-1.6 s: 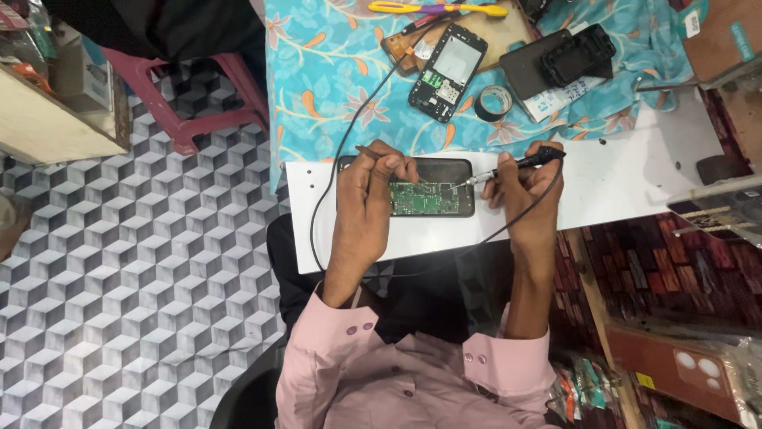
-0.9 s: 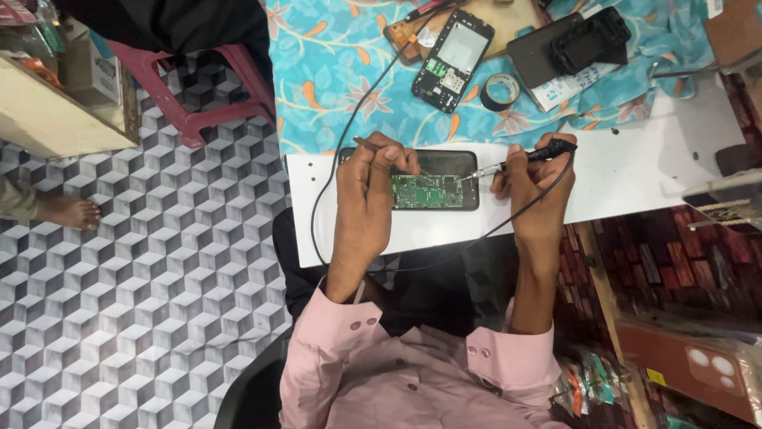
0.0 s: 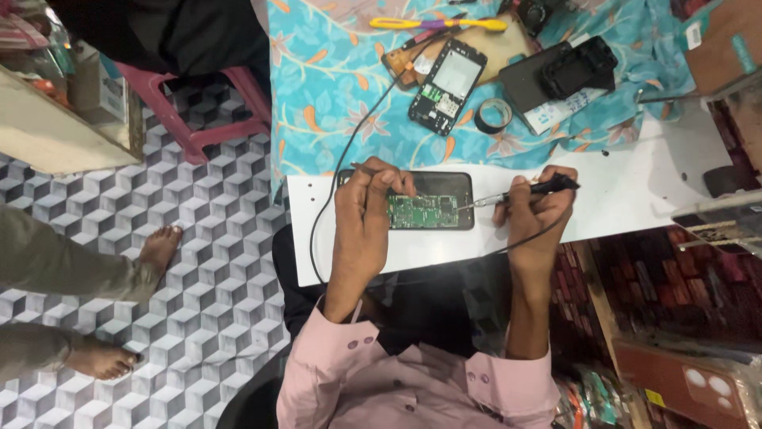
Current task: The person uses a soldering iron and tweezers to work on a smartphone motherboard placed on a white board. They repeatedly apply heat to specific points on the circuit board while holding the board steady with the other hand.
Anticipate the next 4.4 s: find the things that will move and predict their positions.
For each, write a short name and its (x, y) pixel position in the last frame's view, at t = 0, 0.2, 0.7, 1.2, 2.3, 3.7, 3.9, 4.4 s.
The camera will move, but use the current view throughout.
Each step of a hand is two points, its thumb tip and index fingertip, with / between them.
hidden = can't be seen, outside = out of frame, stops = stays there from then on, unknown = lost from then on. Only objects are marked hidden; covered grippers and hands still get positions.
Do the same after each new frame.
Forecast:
black-handled soldering iron: (519, 194) (512, 197) (509, 202) (506, 207) (507, 212) (472, 218) (494, 205) (479, 205)
right hand: (518, 177)/(541, 177) (511, 180)/(532, 183) (503, 185)/(527, 187) (502, 191)/(527, 193) (516, 198)/(530, 193) (465, 193)/(483, 185) (483, 181)/(504, 173) (471, 180)/(499, 169)

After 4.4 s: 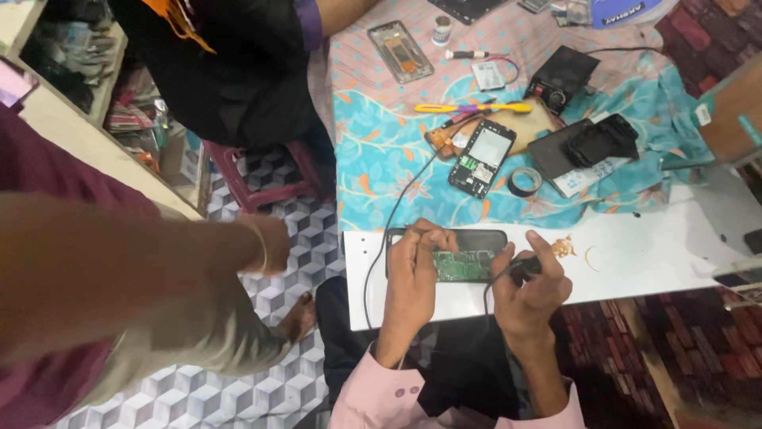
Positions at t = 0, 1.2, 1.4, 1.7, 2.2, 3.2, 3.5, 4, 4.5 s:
black-handled soldering iron: (513, 267) (504, 283) (508, 283) (530, 291) (552, 254) (540, 240) (548, 249) (547, 255) (543, 259)
right hand: (505, 244)/(531, 235) (500, 255)/(518, 262) (501, 259)/(521, 268) (522, 270)/(542, 287) (547, 235)/(574, 231) (530, 228)/(555, 221) (541, 229)/(572, 226) (540, 238)/(570, 233) (536, 241)/(563, 243)

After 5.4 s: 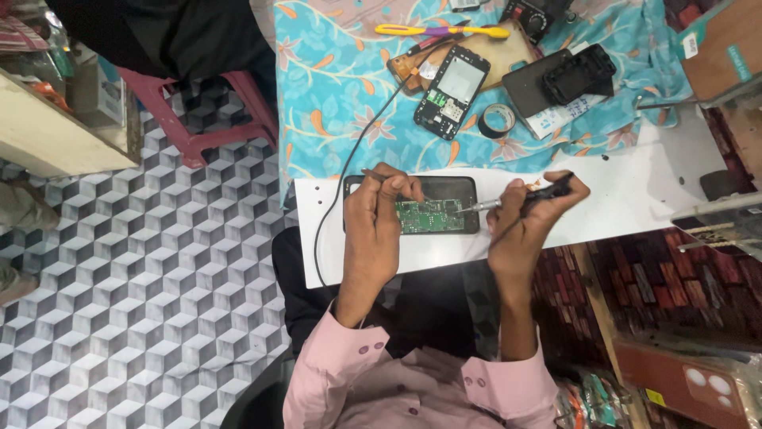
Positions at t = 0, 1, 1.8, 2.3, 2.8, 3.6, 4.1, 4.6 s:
black-handled soldering iron: (518, 198) (513, 211) (518, 217) (515, 217) (513, 223) (514, 222) (526, 189) (526, 200)
right hand: (513, 179)/(544, 177) (512, 194)/(537, 193) (518, 199)/(535, 208) (513, 200)/(536, 203) (511, 202)/(530, 205) (512, 204)/(535, 208) (526, 170)/(553, 162) (518, 186)/(554, 180)

